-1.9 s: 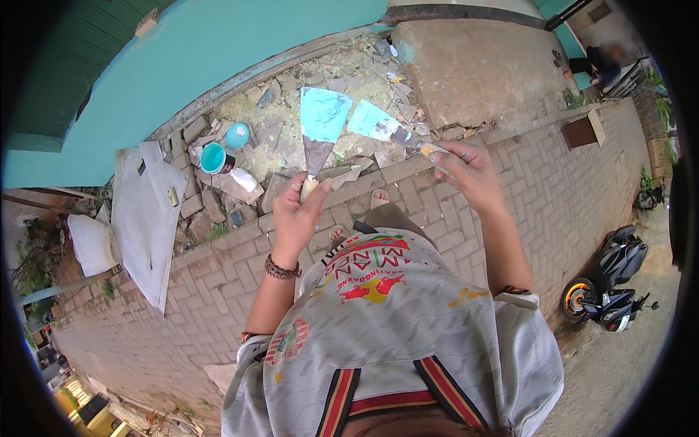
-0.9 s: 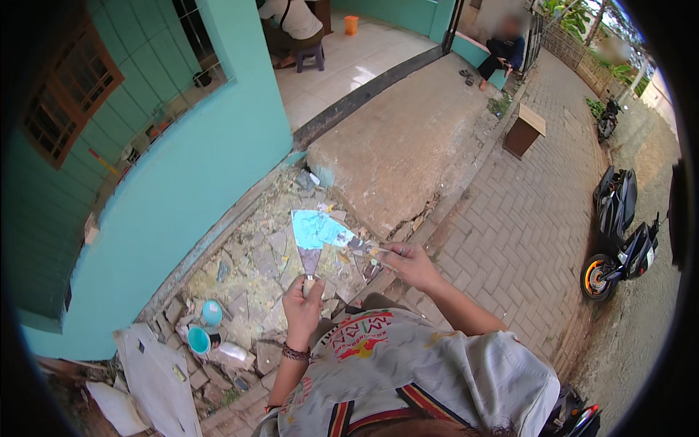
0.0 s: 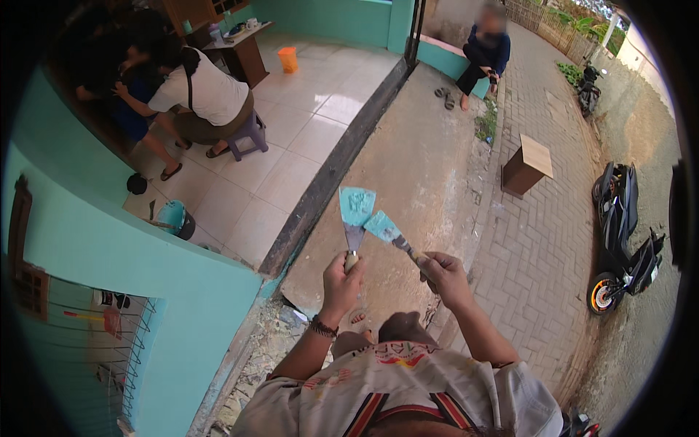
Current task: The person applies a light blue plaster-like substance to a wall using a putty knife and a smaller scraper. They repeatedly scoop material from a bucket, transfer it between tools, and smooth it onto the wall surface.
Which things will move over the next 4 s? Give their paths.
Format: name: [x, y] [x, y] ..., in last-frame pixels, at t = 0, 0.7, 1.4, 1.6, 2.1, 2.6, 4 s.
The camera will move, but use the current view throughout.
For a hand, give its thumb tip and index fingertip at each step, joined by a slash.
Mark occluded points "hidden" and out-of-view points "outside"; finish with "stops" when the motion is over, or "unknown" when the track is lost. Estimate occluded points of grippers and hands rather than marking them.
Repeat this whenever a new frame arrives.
wide putty knife: [354, 227] [330, 46] outside outside outside outside outside
narrow scraper: [399, 240] [352, 45] outside outside outside outside outside
left hand: [364, 261]/[361, 263] [338, 56]/[336, 60] [306, 1]/[304, 3] outside outside outside outside
right hand: [421, 258]/[415, 262] [365, 44]/[365, 54] outside outside outside outside outside

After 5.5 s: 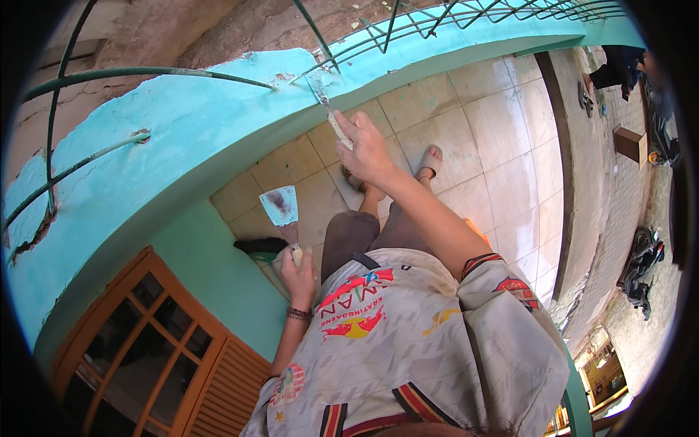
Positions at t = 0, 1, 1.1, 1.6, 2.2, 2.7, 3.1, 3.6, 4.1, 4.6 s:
wide putty knife: [287, 226] [282, 224] [279, 224] [268, 223] [269, 219] [278, 220] [279, 219] [275, 220] [283, 217] [302, 257]
narrow scraper: [328, 109] [324, 73] [323, 71] [326, 80] [333, 109] [331, 86] [340, 72] [340, 75] [377, 155] [363, 191]
left hand: [308, 248]/[305, 255] [305, 247]/[302, 251] [301, 246]/[298, 248] [289, 243]/[286, 247] [289, 242]/[285, 249] [299, 244]/[295, 249] [300, 241]/[298, 247] [297, 243]/[294, 247] [296, 251]/[292, 257] [298, 302]/[294, 296]
right hand: [341, 143]/[338, 112] [331, 69]/[346, 67] [330, 70]/[348, 68] [336, 98]/[341, 84] [346, 138]/[346, 108] [331, 100]/[338, 100] [347, 82]/[353, 80] [345, 85]/[348, 71] [411, 185]/[392, 167] [400, 205]/[383, 170]

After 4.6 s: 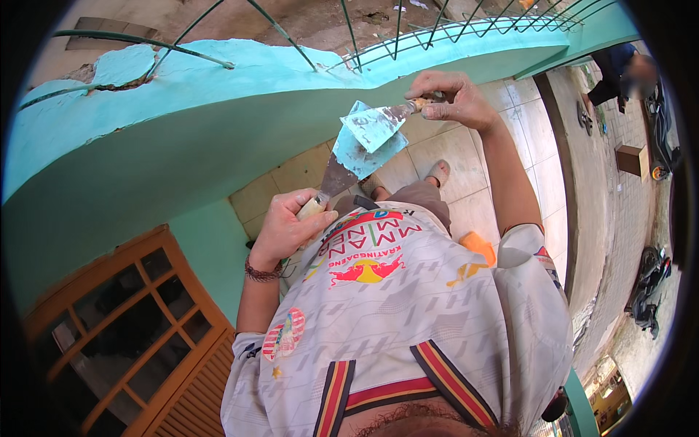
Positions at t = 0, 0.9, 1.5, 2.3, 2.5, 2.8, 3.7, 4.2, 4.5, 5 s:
wide putty knife: [345, 168] [341, 165] [323, 163] [323, 152] [320, 155] [323, 165] [319, 143] [314, 132] [326, 135] [315, 138]
narrow scraper: [399, 113] [449, 83] [423, 113] [407, 122] [394, 122] [384, 123] [374, 129] [394, 116] [385, 111] [383, 121]
left hand: [335, 213]/[330, 211] [331, 214]/[325, 214] [318, 216]/[311, 214] [310, 200]/[303, 186] [302, 203]/[298, 187] [293, 203]/[290, 186] [313, 189]/[306, 179] [315, 184]/[306, 174] [321, 185]/[312, 174] [320, 183]/[313, 177]
right hand: [426, 120]/[412, 100] [474, 90]/[458, 90] [443, 104]/[439, 125] [437, 130]/[427, 139] [423, 128]/[413, 139] [417, 126]/[407, 138] [397, 133]/[391, 143] [423, 121]/[412, 138] [411, 116]/[407, 133] [408, 123]/[403, 137]

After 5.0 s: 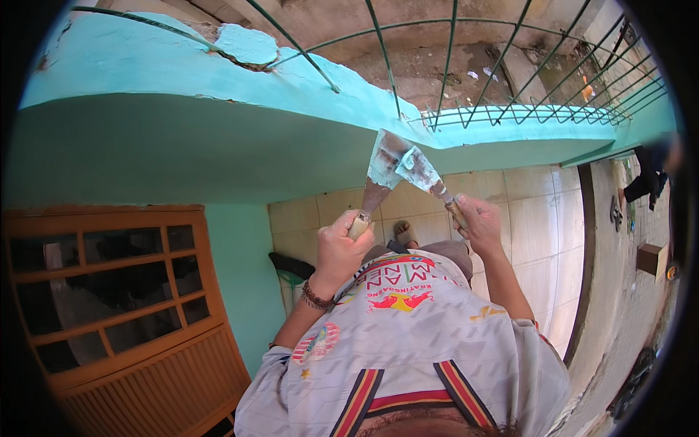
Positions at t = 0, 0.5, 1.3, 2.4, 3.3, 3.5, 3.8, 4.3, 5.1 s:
wide putty knife: [378, 186] [352, 205] [356, 227] [358, 230] [361, 227] [361, 227] [358, 229] stops
narrow scraper: [437, 188] [442, 189] [446, 146] [439, 128] [454, 124] [458, 125] [457, 133] [437, 129] [426, 129]
left hand: [370, 225]/[366, 219] [352, 238]/[349, 237] [355, 258]/[351, 256] [357, 259]/[353, 258] [364, 258]/[361, 255] [363, 257]/[361, 255] [359, 259]/[356, 258] [356, 258]/[352, 257] [353, 258]/[349, 258]
right hand: [457, 196]/[450, 206] [456, 200]/[449, 208] [454, 156]/[456, 158] [442, 131]/[447, 127] [448, 122]/[456, 120] [452, 123]/[459, 123] [455, 136]/[463, 131] [435, 135]/[443, 127] [420, 134]/[429, 125]

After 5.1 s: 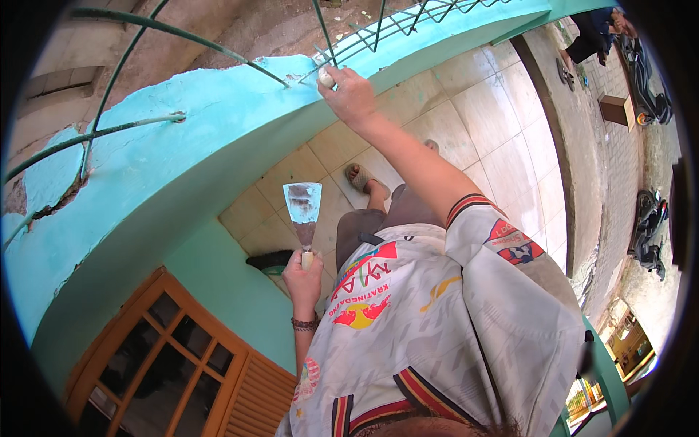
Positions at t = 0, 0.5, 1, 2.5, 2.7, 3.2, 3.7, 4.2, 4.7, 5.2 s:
wide putty knife: [305, 224] [302, 225] [302, 222] [314, 218] [320, 203] [360, 148] [452, 99] [568, 111] [629, 167] [597, 120]
narrow scraper: [324, 75] [321, 87] [329, 85] [336, 94] [371, 91] [453, 104] [545, 157] [587, 211] [572, 234] [621, 247]
left hand: [318, 256]/[314, 256] [315, 257]/[310, 257] [314, 255]/[309, 253] [322, 251]/[317, 250] [327, 238]/[321, 237] [361, 187]/[354, 189] [444, 117]/[436, 115] [561, 116]/[557, 108] [625, 163]/[623, 157] [597, 126]/[592, 118]
right hand: [321, 85]/[326, 70] [317, 100]/[321, 80] [333, 109]/[335, 81] [350, 114]/[353, 92] [403, 109]/[396, 101] [482, 146]/[463, 130] [551, 163]/[536, 168] [587, 219]/[578, 210] [573, 237]/[568, 228] [621, 250]/[616, 246]

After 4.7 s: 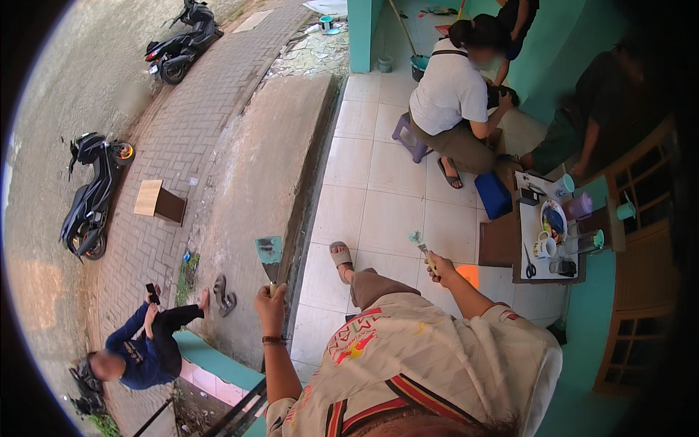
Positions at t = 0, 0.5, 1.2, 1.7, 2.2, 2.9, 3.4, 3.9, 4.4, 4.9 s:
wide putty knife: [271, 265] [237, 274] [227, 70] [234, 36] [254, 4] outside outside outside outside outside
narrow scraper: [424, 250] [311, 110] [293, 58] [252, 14] outside outside outside outside stops
left hand: [285, 286]/[282, 293] [246, 274]/[246, 282] [223, 80]/[221, 81] [234, 38]/[232, 42] [249, 7]/[247, 8] outside outside outside outside outside
right hand: [429, 251]/[425, 262] [318, 109]/[321, 121] [294, 58]/[293, 65] [256, 11]/[256, 17] outside outside outside outside outside outside

